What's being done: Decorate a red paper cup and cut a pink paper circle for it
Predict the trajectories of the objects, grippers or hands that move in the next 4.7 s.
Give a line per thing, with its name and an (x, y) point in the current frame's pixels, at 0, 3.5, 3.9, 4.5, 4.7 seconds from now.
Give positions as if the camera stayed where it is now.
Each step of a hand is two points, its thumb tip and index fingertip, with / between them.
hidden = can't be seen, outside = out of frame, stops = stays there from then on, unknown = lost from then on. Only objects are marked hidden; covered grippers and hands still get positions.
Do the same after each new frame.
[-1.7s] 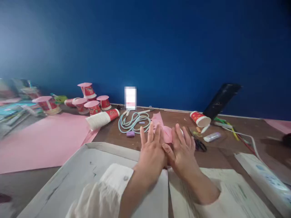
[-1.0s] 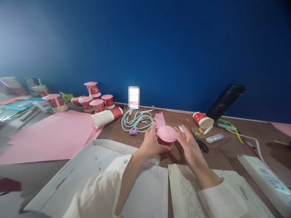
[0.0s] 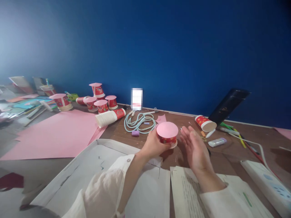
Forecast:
red paper cup with pink circle top: (167, 134) (110, 90) stops
left hand: (176, 143)/(167, 128) (116, 92)/(106, 89) (116, 92)/(108, 92) stops
right hand: (190, 132)/(188, 126) (173, 141)/(171, 141) (175, 142)/(173, 141) stops

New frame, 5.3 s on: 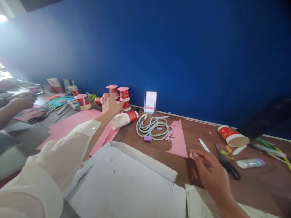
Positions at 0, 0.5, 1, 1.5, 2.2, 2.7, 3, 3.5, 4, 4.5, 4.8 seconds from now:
red patterned paper cup: hidden hidden hidden hidden (112, 121) (91, 112) (65, 100) (179, 136) (156, 124) (155, 123) (153, 122)
left hand: (122, 101)/(116, 95) (114, 131)/(113, 131) (115, 131)/(116, 130) (116, 128)/(115, 129) (112, 127)/(112, 126) unknown
right hand: (194, 154)/(192, 154) (195, 155)/(191, 152) (195, 155)/(190, 152) (194, 155)/(189, 152) (191, 155)/(188, 154) (191, 155)/(187, 154) (197, 152)/(193, 149) (193, 153)/(193, 143) (186, 141)/(183, 136) (173, 140)/(175, 135) (175, 137)/(179, 140)

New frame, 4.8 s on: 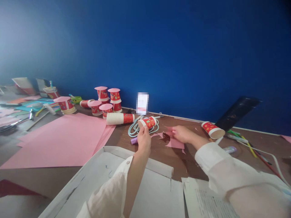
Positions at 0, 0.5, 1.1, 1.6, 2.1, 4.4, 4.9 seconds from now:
red patterned paper cup: (147, 123) (144, 123) (145, 124) (145, 123) (143, 120) (157, 126) (172, 136)
pink paper offcut: (174, 139) (151, 143) (186, 143) (181, 156) (152, 145) hidden hidden
left hand: (147, 125)/(150, 125) (143, 125)/(148, 128) (145, 126)/(150, 127) (144, 125)/(149, 127) (142, 124)/(147, 129) (152, 129)/(154, 135) (164, 139)/(166, 139)
right hand: (168, 135)/(172, 137) (148, 137)/(149, 138) (183, 143)/(184, 138) (180, 152)/(178, 145) (147, 139)/(150, 138) unknown

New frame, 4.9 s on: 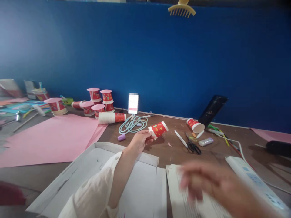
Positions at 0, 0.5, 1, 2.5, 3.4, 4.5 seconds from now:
red patterned paper cup: (158, 130) (162, 135) (160, 135) (164, 135) (156, 127) (159, 126)
white marker pen: (181, 139) (181, 139) (181, 139) hidden (187, 133) (181, 144)
left hand: (152, 133)/(153, 133) (153, 138)/(151, 136) (149, 138)/(152, 136) (164, 143)/(158, 136) (153, 131)/(154, 131) (156, 133)/(158, 133)

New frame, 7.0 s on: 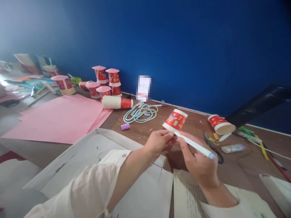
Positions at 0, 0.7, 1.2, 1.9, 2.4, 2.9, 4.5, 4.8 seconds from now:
white marker pen: (195, 145) (194, 145) (208, 146) (206, 145) (196, 142) (201, 144) (224, 143) (204, 148)
left hand: (178, 131)/(175, 132) (177, 133)/(178, 137) (176, 133)/(179, 136) (177, 133)/(179, 136) (173, 130)/(178, 132) (179, 133)/(181, 134) (171, 129)/(173, 131) (173, 131)/(175, 132)
right hand: (182, 139)/(181, 132) (182, 139)/(181, 133) (188, 139)/(188, 131) (191, 136)/(190, 129) (183, 133)/(186, 135) (185, 135)/(189, 134) (202, 138)/(202, 126) (187, 141)/(187, 131)

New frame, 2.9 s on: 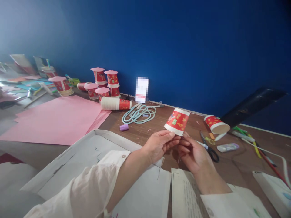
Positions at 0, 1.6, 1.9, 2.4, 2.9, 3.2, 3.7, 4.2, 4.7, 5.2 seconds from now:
white marker pen: (197, 143) (219, 142) (200, 146) (197, 144) (203, 146) (204, 146) (202, 144) (200, 144) (197, 143) (196, 143)
left hand: (176, 132)/(178, 134) (169, 129)/(171, 131) (171, 131)/(173, 131) (173, 132)/(175, 133) stops
right hand: (182, 134)/(186, 134) (198, 137)/(198, 126) (184, 140)/(184, 131) (184, 138)/(182, 132) (186, 140)/(186, 133) (186, 139)/(185, 132) (185, 138)/(184, 133) (185, 138)/(184, 133) (184, 138)/(182, 133) (183, 138)/(181, 133)

